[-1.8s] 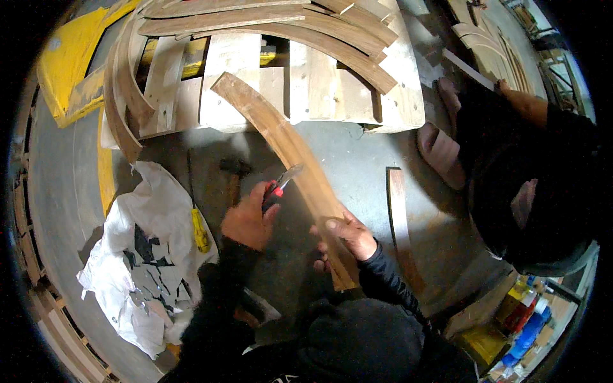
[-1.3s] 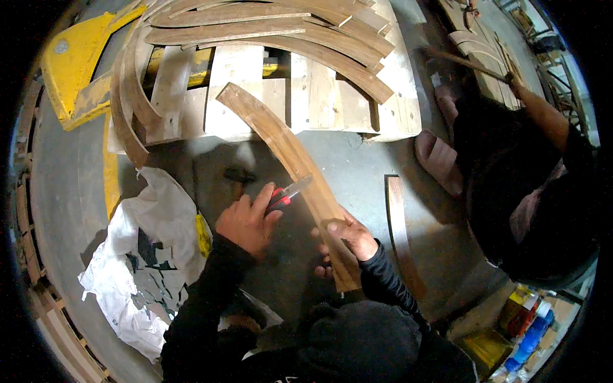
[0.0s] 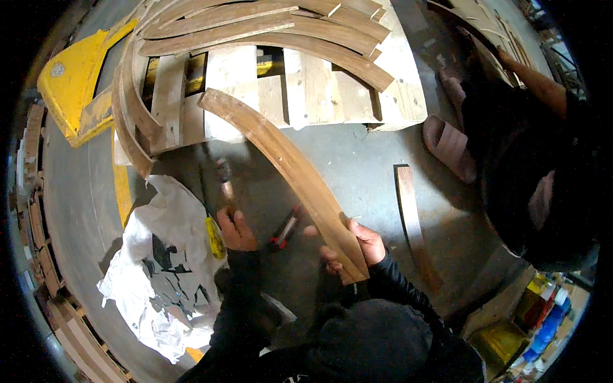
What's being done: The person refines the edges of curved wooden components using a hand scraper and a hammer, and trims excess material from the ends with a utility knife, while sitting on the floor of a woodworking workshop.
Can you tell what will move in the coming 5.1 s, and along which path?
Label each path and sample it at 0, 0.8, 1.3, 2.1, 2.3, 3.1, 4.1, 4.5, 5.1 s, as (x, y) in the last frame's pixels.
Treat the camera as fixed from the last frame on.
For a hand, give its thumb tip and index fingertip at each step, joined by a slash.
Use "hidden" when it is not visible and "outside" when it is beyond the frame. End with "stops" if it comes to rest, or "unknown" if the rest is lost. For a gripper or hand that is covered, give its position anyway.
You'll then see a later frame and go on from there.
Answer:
curved wooden slat: (303, 172) (285, 183) (281, 179) (285, 162) (282, 156) stops
wooden-handled ball-peen hammer: (228, 193) (241, 189) (225, 184) (231, 173) (244, 169) (249, 166) (250, 165) (244, 164) (246, 173)
left hand: (238, 210)/(231, 205) (234, 224)/(232, 193) (218, 218)/(214, 191) (225, 204)/(218, 173) (239, 203)/(232, 171) (242, 203)/(240, 171) (241, 205)/(238, 171) (240, 204)/(237, 170) (240, 209)/(237, 180)
right hand: (353, 217)/(319, 213) (339, 218)/(304, 228) (332, 218)/(304, 222) (321, 204)/(312, 196) (315, 197)/(309, 187) (321, 201)/(315, 192) stops

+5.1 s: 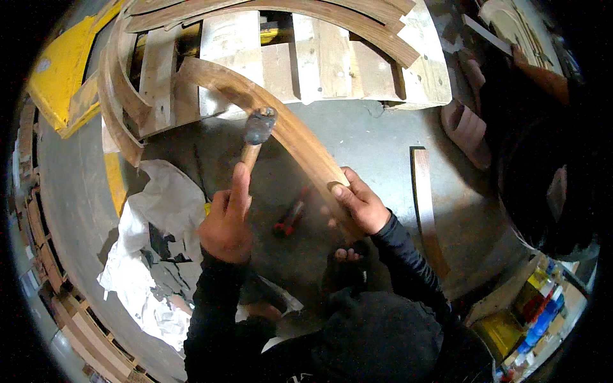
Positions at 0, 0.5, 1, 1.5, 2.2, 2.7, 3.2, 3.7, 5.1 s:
wooden-handled ball-peen hammer: (249, 157) (244, 148) (234, 155) (238, 148) (232, 147) (242, 155) (236, 150) (256, 160) (250, 162)
left hand: (244, 199)/(239, 166) (240, 187)/(240, 154) (229, 203)/(242, 168) (235, 187)/(229, 153) (230, 192)/(221, 156) (238, 186)/(231, 153) (233, 188)/(226, 151) (247, 202)/(248, 169) (243, 193)/(231, 159)

